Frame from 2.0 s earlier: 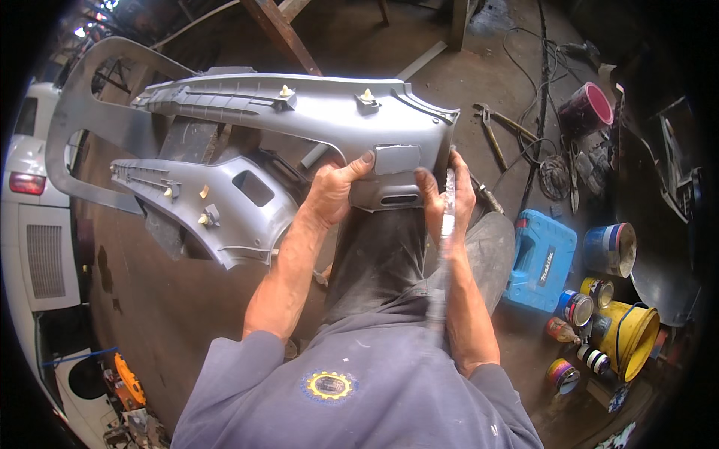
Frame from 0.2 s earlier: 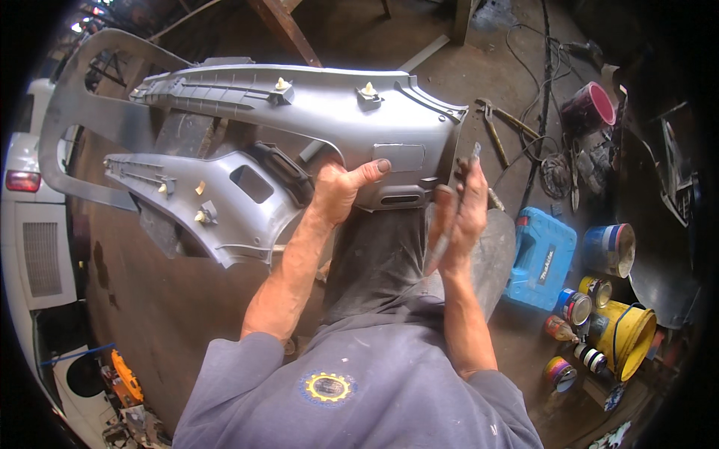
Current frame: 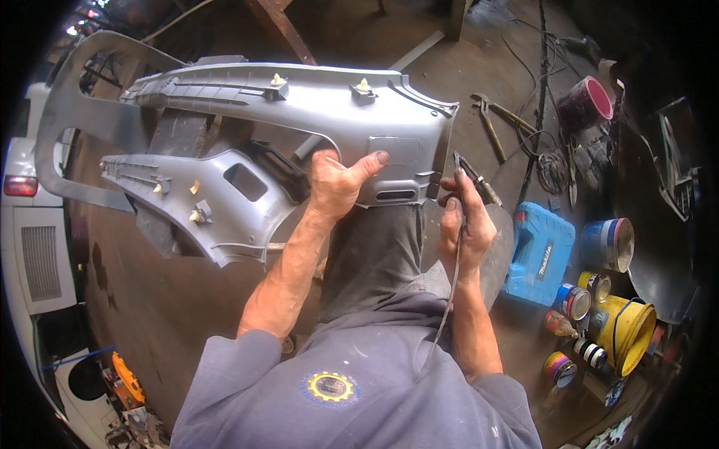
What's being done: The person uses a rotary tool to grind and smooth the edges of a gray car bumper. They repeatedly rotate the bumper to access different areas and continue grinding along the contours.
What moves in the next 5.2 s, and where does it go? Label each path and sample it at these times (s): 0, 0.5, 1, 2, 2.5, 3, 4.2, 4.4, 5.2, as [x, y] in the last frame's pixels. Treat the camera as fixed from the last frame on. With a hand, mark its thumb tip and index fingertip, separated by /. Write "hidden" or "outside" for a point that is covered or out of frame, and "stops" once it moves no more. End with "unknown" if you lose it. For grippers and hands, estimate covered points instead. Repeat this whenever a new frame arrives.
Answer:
long gray plastic trim panel: [326, 107] [326, 104] [326, 105] [326, 111] [316, 119] [304, 135] [322, 112] stops
small gray rectangular plastic patch: [393, 152] [394, 150] [392, 150] [358, 145] [351, 153] [357, 192] [386, 166] stops
thin metal hacksaw blade: [457, 258] [471, 253] [448, 272] [518, 370] hidden hidden hidden hidden hidden
corded soldering iron: [481, 183] [481, 183] [481, 183] [481, 183] [481, 183] [509, 189] [442, 230] stops
left hand: [385, 157]/[370, 170] [379, 149]/[364, 172] [373, 152]/[346, 179] [335, 139]/[330, 146] [323, 165]/[317, 155] [338, 201]/[333, 182] [357, 153]/[360, 152] [361, 153]/[364, 151] [353, 155]/[363, 152]
right hand: [452, 201]/[463, 171] [438, 199]/[441, 173] [426, 198]/[432, 180] [502, 356]/[505, 362] [500, 238]/[499, 246] [502, 208]/[509, 202] [440, 273]/[455, 243] [441, 273]/[454, 244] [448, 274]/[461, 241]

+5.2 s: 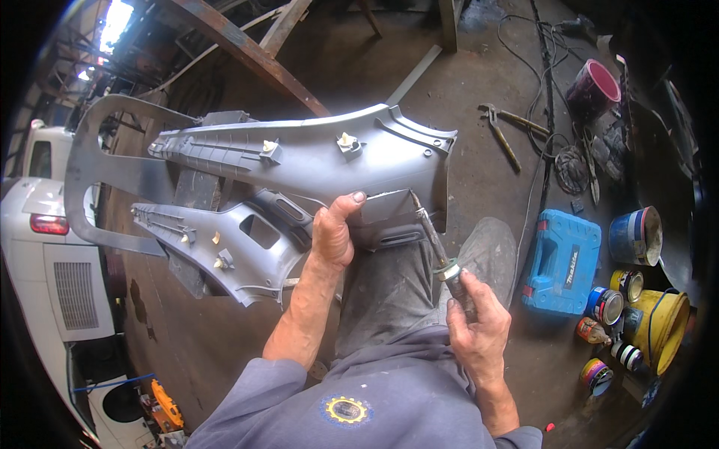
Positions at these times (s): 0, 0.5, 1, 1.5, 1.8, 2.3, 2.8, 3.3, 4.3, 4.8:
small gray rectangular plastic patch: [386, 205] [386, 206] [388, 202] [390, 200] [392, 199] [392, 198] [396, 195] stops
corded soldering iron: [445, 265] [457, 260] [449, 260] [441, 261] [438, 262] [438, 267] [434, 270] [430, 272] stops
left hand: [353, 196]/[364, 191] [356, 197]/[366, 193] [359, 193]/[368, 188] [361, 191]/[368, 188] [363, 190]/[369, 186] [366, 188]/[373, 184] [368, 186]/[373, 180] stops
right hand: [455, 303]/[464, 269] [476, 299]/[480, 261] [458, 301]/[466, 267] [447, 302]/[456, 271] [445, 301]/[455, 270] [441, 308]/[453, 279] [439, 311]/[450, 284] [431, 311]/[435, 290] [433, 310]/[424, 296] [446, 313]/[431, 298]

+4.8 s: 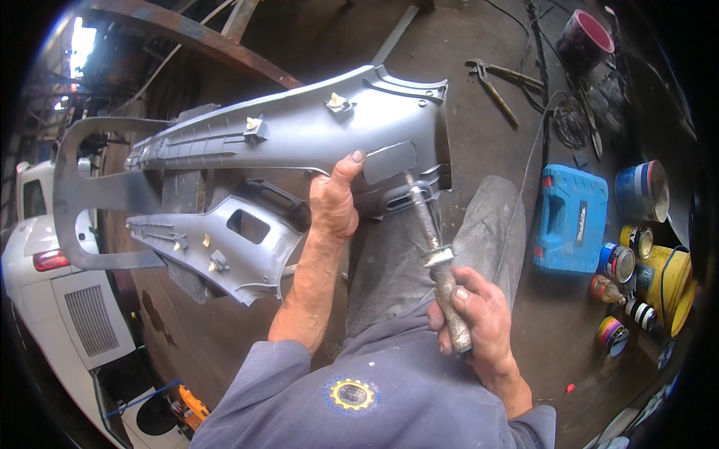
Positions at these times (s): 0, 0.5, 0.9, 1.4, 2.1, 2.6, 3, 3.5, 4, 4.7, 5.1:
long gray plastic trim panel: [307, 127] [306, 128] [308, 127] [307, 127] [307, 127] [307, 128] [308, 127] [308, 127] [308, 127] [329, 120] [289, 120]
small gray rectangular plastic patch: [390, 162] [387, 159] [386, 154] [387, 156] [387, 156] [387, 156] [388, 155] [389, 156] [389, 156] [349, 140] [331, 133]
corded soldering iron: [437, 253] [583, 294] [457, 238] [455, 232] [460, 230] [474, 222] [477, 216] [469, 227] [466, 232] [579, 333] [536, 342]
left hand: [357, 158]/[359, 148] [369, 167]/[365, 157] [368, 155]/[345, 177] [371, 158]/[355, 177] [371, 158]/[358, 172] [373, 162]/[365, 167] [373, 163]/[368, 163] [374, 163]/[369, 162] [373, 165]/[367, 159] [337, 161]/[337, 155] [308, 138]/[319, 128]
right hand: [458, 291]/[440, 273] [565, 308]/[575, 287] [467, 280]/[476, 248] [467, 273]/[471, 243] [472, 272]/[473, 241] [499, 262]/[488, 229] [503, 260]/[491, 224] [495, 269]/[482, 232] [489, 271]/[481, 238] [572, 332]/[569, 328] [513, 355]/[509, 356]

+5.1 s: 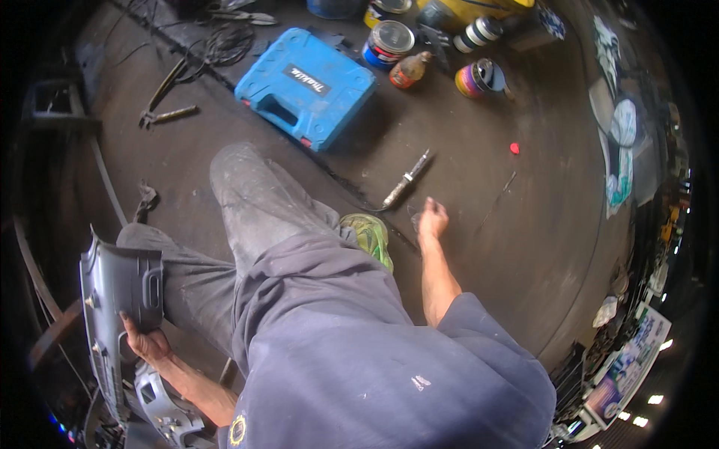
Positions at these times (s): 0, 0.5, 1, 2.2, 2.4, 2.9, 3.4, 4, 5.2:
long gray plastic trim panel: [109, 320] [106, 326] [102, 338] [109, 338] [109, 335] [109, 339] [108, 344] [108, 338] [112, 347]
small gray rectangular plastic patch: [127, 294] [123, 302] [119, 312] [125, 300] [128, 297] [126, 302] [123, 309] [125, 302] [131, 315]
thin metal hacksaw blade: [502, 193] [501, 198] [486, 182] [158, 291] [134, 281] [122, 267] [111, 261] [99, 262] [120, 274]
left hand: [122, 315]/[123, 299] [123, 314]/[124, 303] [127, 335]/[123, 317] [148, 329]/[141, 313] [150, 326]/[143, 312] [149, 322]/[139, 318] [148, 324]/[140, 321] [152, 315]/[142, 312] [152, 326]/[150, 328]
right hand: [431, 200]/[433, 202] [498, 201]/[501, 205] [496, 160]/[500, 162] [183, 266]/[158, 269] [159, 259]/[135, 280] [145, 265]/[130, 281] [137, 279]/[127, 285] [130, 290]/[128, 285] [153, 280]/[134, 292]

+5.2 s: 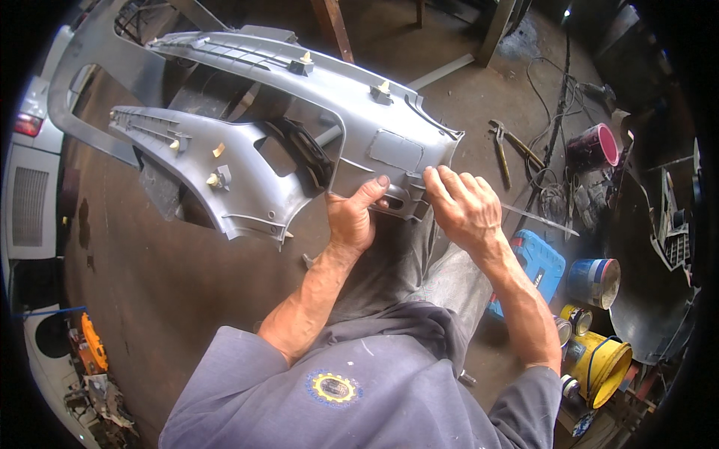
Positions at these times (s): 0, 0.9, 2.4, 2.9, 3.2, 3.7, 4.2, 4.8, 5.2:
long gray plastic trim panel: [340, 94] [339, 99] [336, 99] [344, 100] [358, 104] stops
small gray rectangular plastic patch: [397, 150] [389, 157] [398, 172] [424, 182] [440, 180] [446, 180] [444, 182] [440, 186] [440, 187]
thin metal hacksaw blade: [502, 205] [459, 237] hidden hidden hidden hidden hidden hidden hidden
left hand: [382, 180]/[377, 175] [383, 226]/[379, 211] [379, 175]/[408, 119] [416, 180]/[346, 127] [414, 188]/[365, 152] [438, 174]/[431, 160] [445, 176]/[437, 160] [436, 187]/[424, 176] [438, 184]/[413, 186]
right hand: [438, 197]/[430, 170] [454, 165]/[454, 157] [412, 175]/[464, 154] [446, 169]/[479, 147] [469, 169]/[488, 155] [471, 172]/[487, 157] [467, 173]/[489, 157] [459, 180]/[486, 155] [456, 182]/[486, 155]

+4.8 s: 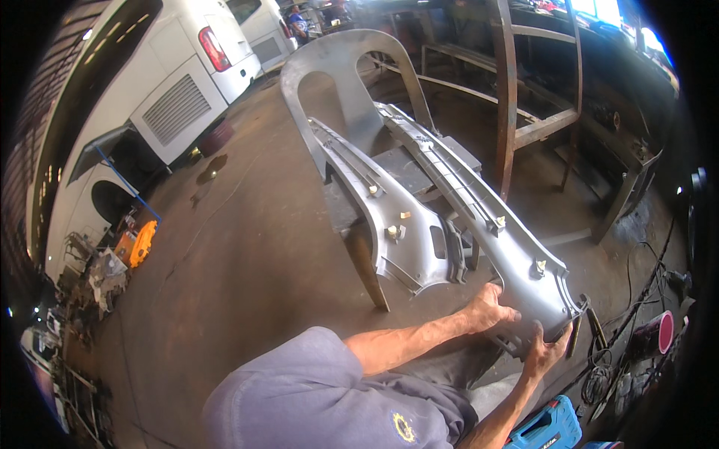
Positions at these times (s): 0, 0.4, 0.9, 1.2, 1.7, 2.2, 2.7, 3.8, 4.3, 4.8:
thin metal hacksaw blade: hidden hidden hidden hidden [518, 386] [583, 413] [545, 418] [533, 408] [518, 405] [512, 402]
left hand: [520, 316]/[516, 307] [523, 314]/[506, 311] [519, 310]/[518, 302] [515, 306]/[511, 301] [512, 302]/[504, 299] [514, 304]/[509, 301] [518, 305]/[513, 305] [509, 307]/[513, 301] [509, 300]/[490, 307] [508, 301]/[494, 306]
right hand: [537, 322]/[563, 311] [534, 323]/[564, 310] [534, 326]/[563, 310] [536, 324]/[564, 309] [570, 372]/[566, 365] [606, 400]/[615, 393] [569, 399]/[574, 382] [531, 363]/[541, 355] [526, 345]/[536, 338] [525, 344]/[535, 338]

